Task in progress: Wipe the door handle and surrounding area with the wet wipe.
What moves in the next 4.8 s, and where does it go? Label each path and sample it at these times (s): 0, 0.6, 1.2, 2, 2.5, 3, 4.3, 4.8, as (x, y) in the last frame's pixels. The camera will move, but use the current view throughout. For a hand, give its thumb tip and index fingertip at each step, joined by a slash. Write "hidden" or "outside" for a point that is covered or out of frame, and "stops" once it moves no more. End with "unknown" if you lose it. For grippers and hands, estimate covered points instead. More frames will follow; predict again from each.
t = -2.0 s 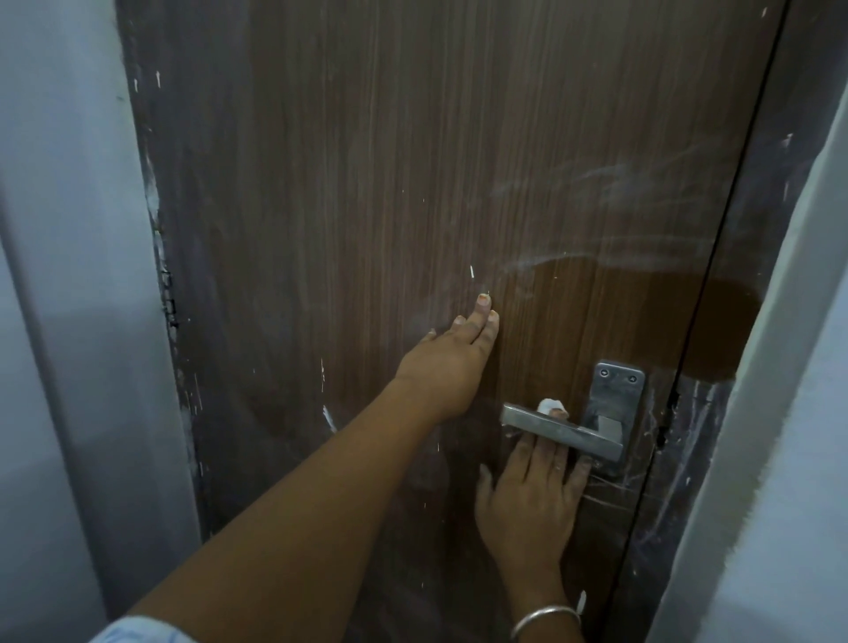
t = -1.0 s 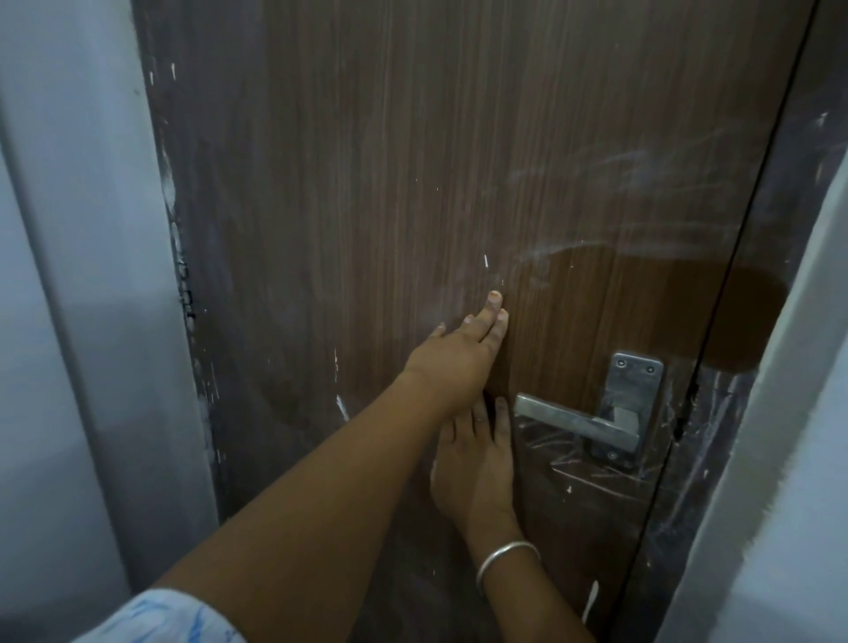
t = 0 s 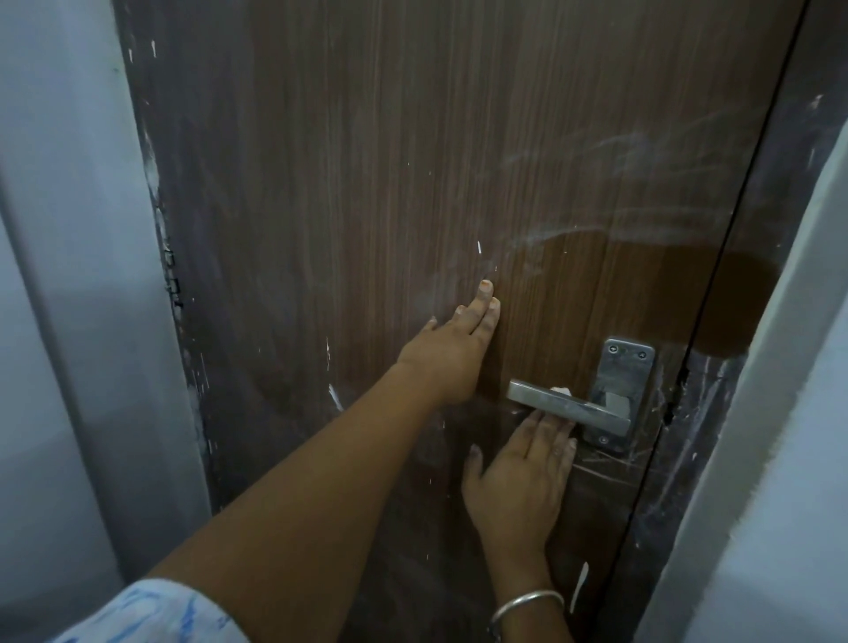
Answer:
white wet wipe: (560, 394) (575, 375) (487, 374) (497, 402) (555, 421) (495, 406) (551, 431) (500, 393)
left hand: (459, 366)/(495, 296) (457, 370)/(495, 296) (475, 372)/(496, 297) (469, 375)/(494, 298) (465, 377)/(493, 298) (470, 383)/(494, 298) (466, 381)/(494, 298) (473, 381)/(495, 298)
right hand: (475, 465)/(540, 422) (493, 433)/(561, 389) (443, 459)/(482, 384) (450, 495)/(496, 419) (487, 485)/(553, 432) (451, 495)/(494, 419) (479, 506)/(541, 449) (454, 477)/(496, 406)

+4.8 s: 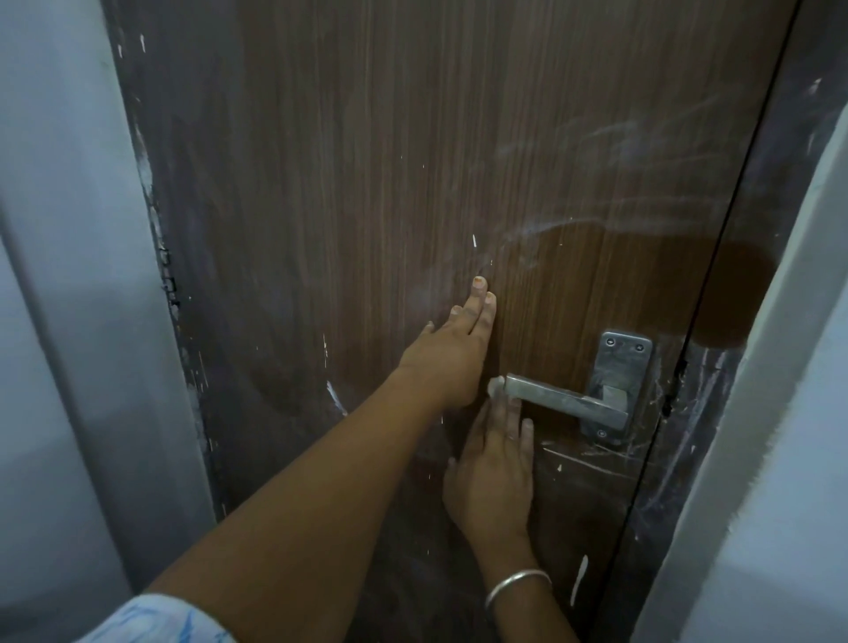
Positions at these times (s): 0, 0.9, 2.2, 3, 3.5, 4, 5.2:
white wet wipe: (497, 387) (504, 423) (636, 476) (599, 457) (610, 454) (635, 449) (662, 323)
left hand: (470, 376)/(490, 292) (463, 377)/(490, 291) (461, 375)/(489, 291) (607, 408)/(575, 394) (585, 413)/(581, 408) stops
right hand: (452, 472)/(494, 401) (482, 514)/(507, 441) (556, 536)/(622, 489) (532, 528)/(589, 475) (539, 507)/(592, 462) (577, 487)/(637, 451) (615, 402)/(654, 333)

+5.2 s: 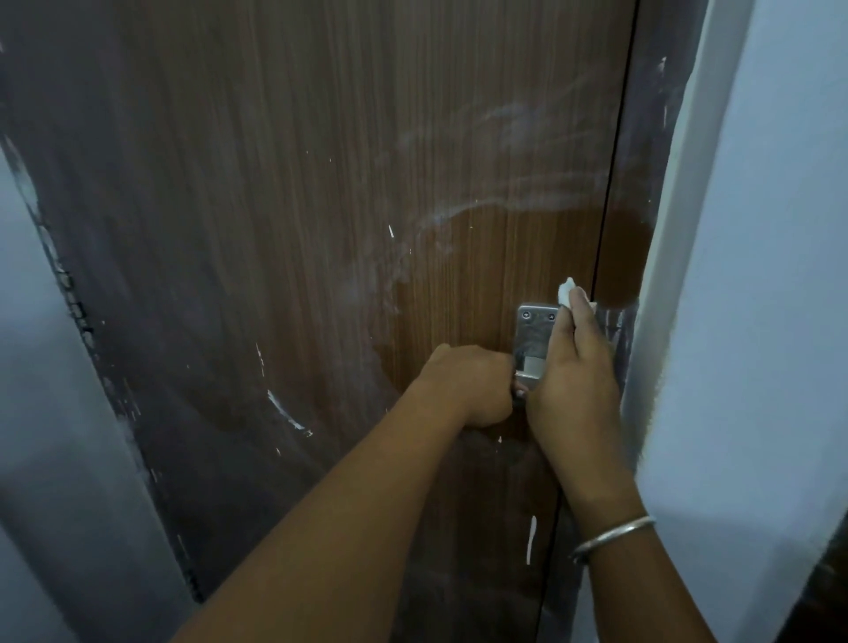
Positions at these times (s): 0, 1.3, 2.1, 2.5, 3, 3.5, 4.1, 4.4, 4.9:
white wet wipe: (568, 292) (611, 317) (610, 377) (593, 418) (593, 418) (602, 415) (578, 453) (596, 441) (600, 373)
right hand: (536, 370)/(563, 302) (523, 355)/(600, 319) (535, 394)/(614, 364) (512, 438)/(589, 405) (529, 457)/(588, 416) (546, 475)/(595, 430) (504, 519)/(562, 471) (513, 499)/(580, 456) (548, 437)/(583, 388)

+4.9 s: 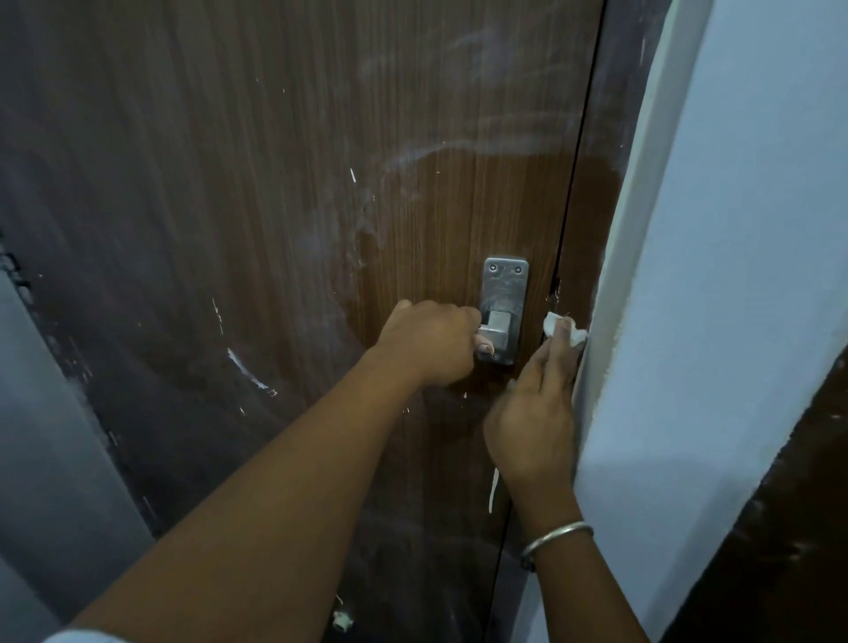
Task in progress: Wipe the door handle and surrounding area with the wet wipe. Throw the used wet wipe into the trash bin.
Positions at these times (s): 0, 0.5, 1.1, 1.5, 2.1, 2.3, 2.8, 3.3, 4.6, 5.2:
white wet wipe: (564, 329) (559, 252) (509, 162) (361, 213) (358, 174) (405, 141) (542, 119) (329, 255) (366, 340) outside
left hand: (474, 336)/(472, 331) (477, 334)/(473, 332) (438, 303)/(424, 299) (361, 318)/(370, 289) (348, 310)/(354, 269) (346, 321)/(354, 275) (352, 321)/(365, 279) (326, 345)/(330, 275) (368, 354)/(367, 316) outside
right hand: (512, 392)/(547, 343) (522, 319)/(547, 267) (460, 243)/(503, 177) (363, 276)/(355, 229) (344, 260)/(357, 198) (382, 244)/(407, 158) (441, 226)/(528, 134) (343, 342)/(316, 266) (364, 344)/(367, 308) outside

